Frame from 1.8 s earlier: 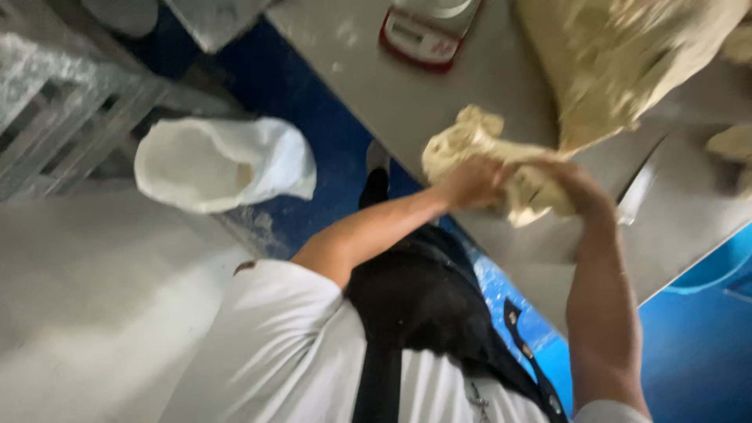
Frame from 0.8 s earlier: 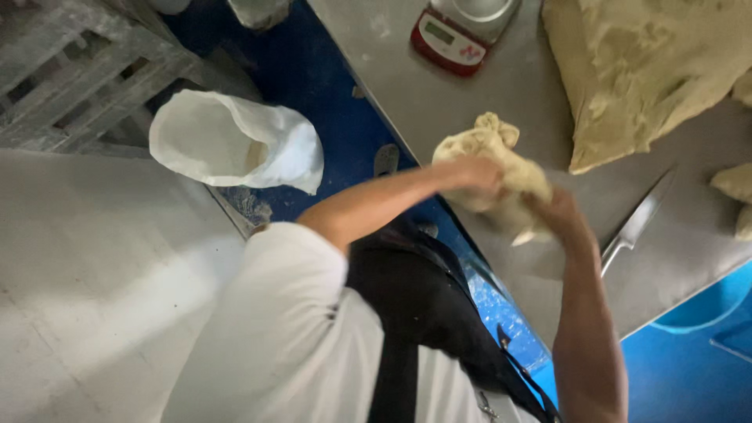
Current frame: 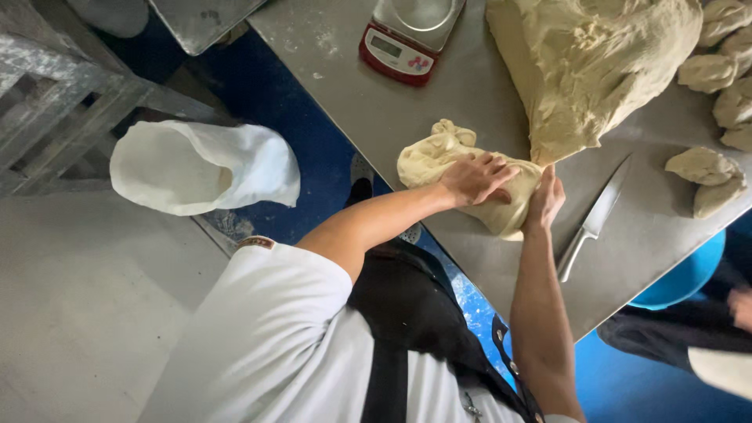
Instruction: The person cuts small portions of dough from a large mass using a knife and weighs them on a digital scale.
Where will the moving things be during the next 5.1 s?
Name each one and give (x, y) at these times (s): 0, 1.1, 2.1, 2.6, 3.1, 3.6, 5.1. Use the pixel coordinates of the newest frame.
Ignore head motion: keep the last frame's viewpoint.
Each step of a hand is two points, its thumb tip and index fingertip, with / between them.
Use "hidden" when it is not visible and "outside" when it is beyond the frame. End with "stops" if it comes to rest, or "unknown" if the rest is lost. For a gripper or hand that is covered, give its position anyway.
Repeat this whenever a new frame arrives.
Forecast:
pointed steel chef's knife: (595, 219) (595, 219) (595, 219) (568, 237) (509, 79) (480, 10) outside
left hand: (509, 202)/(517, 168) (423, 173)/(418, 149) (462, 150)/(453, 103) (427, 142)/(432, 121) (455, 146)/(445, 119) (445, 118)/(440, 101) (392, 122)/(405, 113)
right hand: (549, 167)/(532, 170) (507, 210)/(515, 204) (562, 259)/(591, 261) (555, 255)/(555, 259) (471, 146)/(471, 154) (470, 135)/(471, 140) (396, 141)/(415, 101)

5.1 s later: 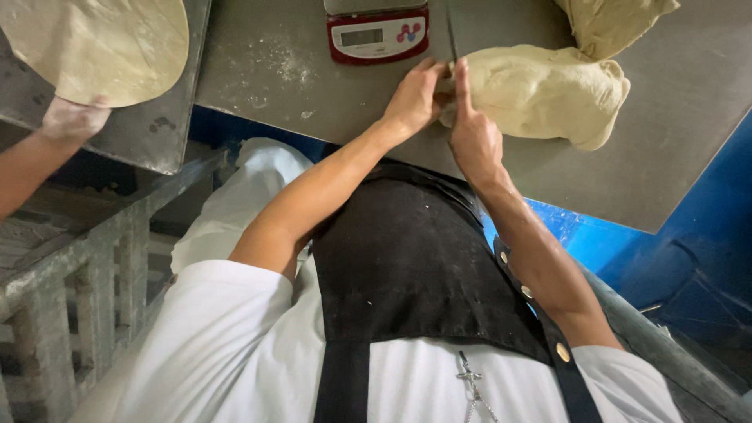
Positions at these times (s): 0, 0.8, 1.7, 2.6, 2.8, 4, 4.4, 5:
pointed steel chef's knife: (454, 53) (505, 208) (565, 92) outside outside hidden outside outside
fist-sized dough portion: (444, 100) (458, 135) outside outside stops
left hand: (446, 98)/(456, 78) (459, 171)/(444, 111) outside outside outside outside outside outside
right hand: (464, 120)/(471, 65) (509, 255)/(516, 212) (541, 118)/(551, 94) outside outside outside outside outside

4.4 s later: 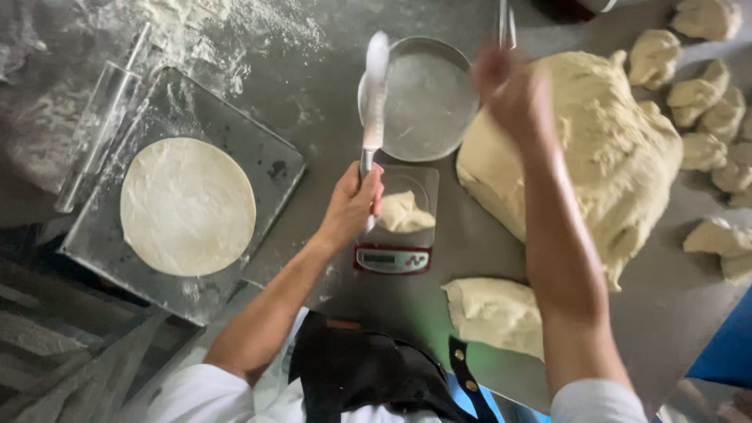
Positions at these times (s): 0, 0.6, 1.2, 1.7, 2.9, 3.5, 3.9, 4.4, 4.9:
pointed steel chef's knife: (505, 26) (474, 107) outside outside outside (448, 363) (424, 401) outside (450, 418)
steel santoku knife with dimpled blade: (374, 123) (354, 186) outside outside outside outside outside outside outside
left hand: (378, 167)/(383, 175) (337, 217)/(351, 208) outside outside outside outside outside outside outside
right hand: (488, 73)/(485, 68) (463, 132)/(478, 105) outside outside outside (469, 392)/(466, 382) outside outside outside

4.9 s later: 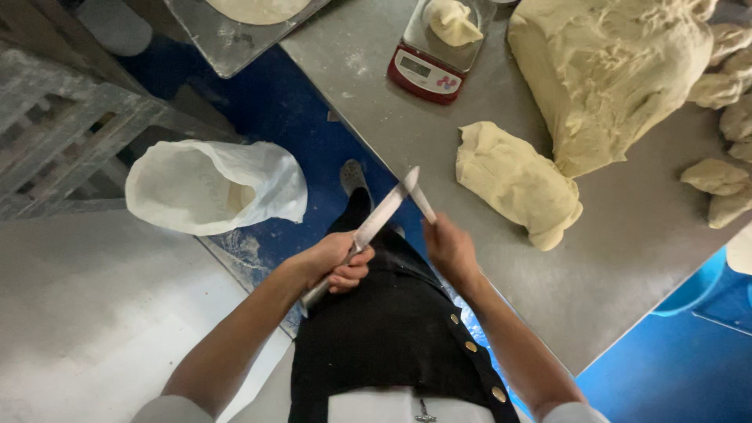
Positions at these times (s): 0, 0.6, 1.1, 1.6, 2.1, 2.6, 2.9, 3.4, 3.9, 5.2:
elongated dough log: (519, 183) (519, 183) (519, 183) (519, 183) (519, 183) (486, 158) (477, 148) (477, 137) stops
pointed steel chef's knife: (423, 206) (495, 1) outside hidden hidden hidden hidden hidden hidden hidden
steel santoku knife with dimpled blade: (367, 233) (380, 118) (361, 11) outside (423, 156) (451, 183) (423, 157) (407, 148) (399, 192) (401, 84)
small dough scrap: hidden hidden hidden hidden hidden hidden (418, 138) (391, 132) hidden hidden
left hand: (364, 228)/(349, 257) (379, 128)/(388, 133) (367, 11)/(371, 31) (378, 1)/(386, 21) (421, 21)/(425, 45) (455, 127)/(444, 125) (418, 130)/(412, 131) (383, 126)/(382, 130) (404, 58)/(397, 56) unknown
right hand: (428, 225)/(428, 223) (485, 91)/(495, 77) outside (437, 20)/(441, 6) (402, 189)/(426, 171) (438, 192)/(437, 195) (413, 185)/(435, 161) (404, 192)/(414, 150) (395, 225)/(408, 197) (397, 120)/(411, 83)

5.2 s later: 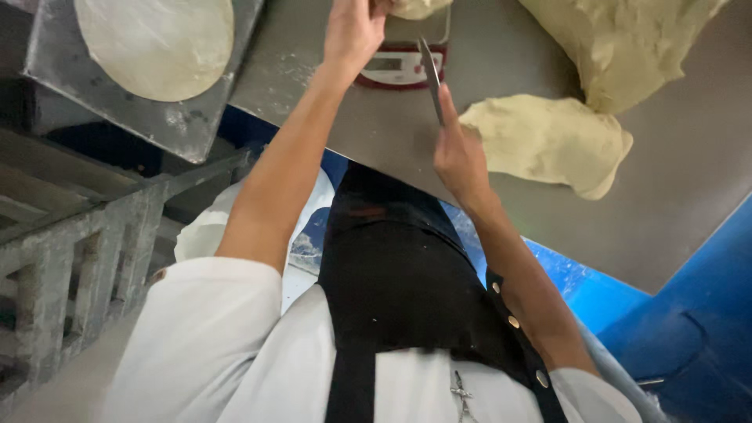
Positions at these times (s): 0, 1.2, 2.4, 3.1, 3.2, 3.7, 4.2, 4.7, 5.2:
elongated dough log: (548, 143) (554, 162) (564, 165) stops
steel santoku knife with dimpled blade: (434, 88) (511, 185) (543, 162) (541, 158) (540, 159) (539, 161) (540, 157) (546, 158) (537, 166)
right hand: (441, 132)/(447, 86) (500, 211)/(529, 174) (537, 163)/(543, 146) (535, 158)/(539, 143) (535, 157)/(538, 145) (533, 160)/(534, 155) (537, 157)/(537, 150) (540, 161)/(539, 153) (536, 165)/(535, 153)

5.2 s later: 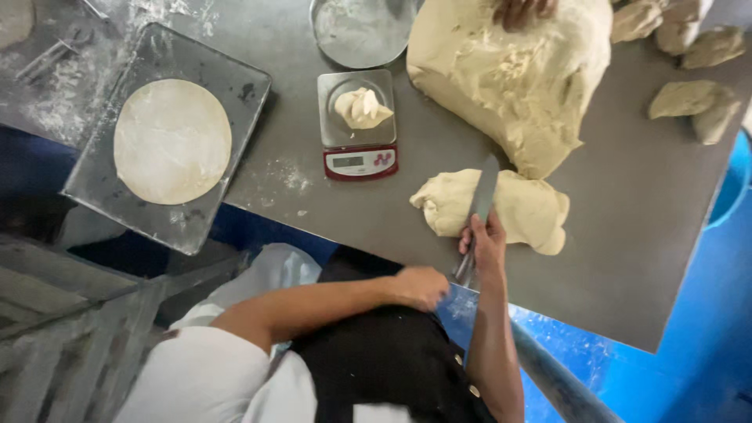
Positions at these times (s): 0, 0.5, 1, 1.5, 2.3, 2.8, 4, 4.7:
elongated dough log: (493, 208) (493, 208) (493, 208) (493, 208) (493, 208) (494, 212) (450, 194) (450, 194)
steel santoku knife with dimpled blade: (477, 216) (479, 223) (476, 228) (476, 226) (486, 224) (492, 213) (353, 150) (390, 204)
left hand: (435, 301)/(436, 299) (416, 265)/(425, 250) (444, 204)/(445, 204) (469, 74)/(457, 85) (464, 117)/(456, 127) (438, 200)/(434, 188) (343, 128)/(331, 127) (325, 158)/(324, 158)
right hand: (474, 215)/(474, 207) (476, 224)/(478, 209) (472, 228)/(472, 218) (473, 229)/(474, 217) (483, 223)/(479, 223) (486, 215)/(482, 213) (368, 181)/(364, 145) (404, 223)/(396, 193)

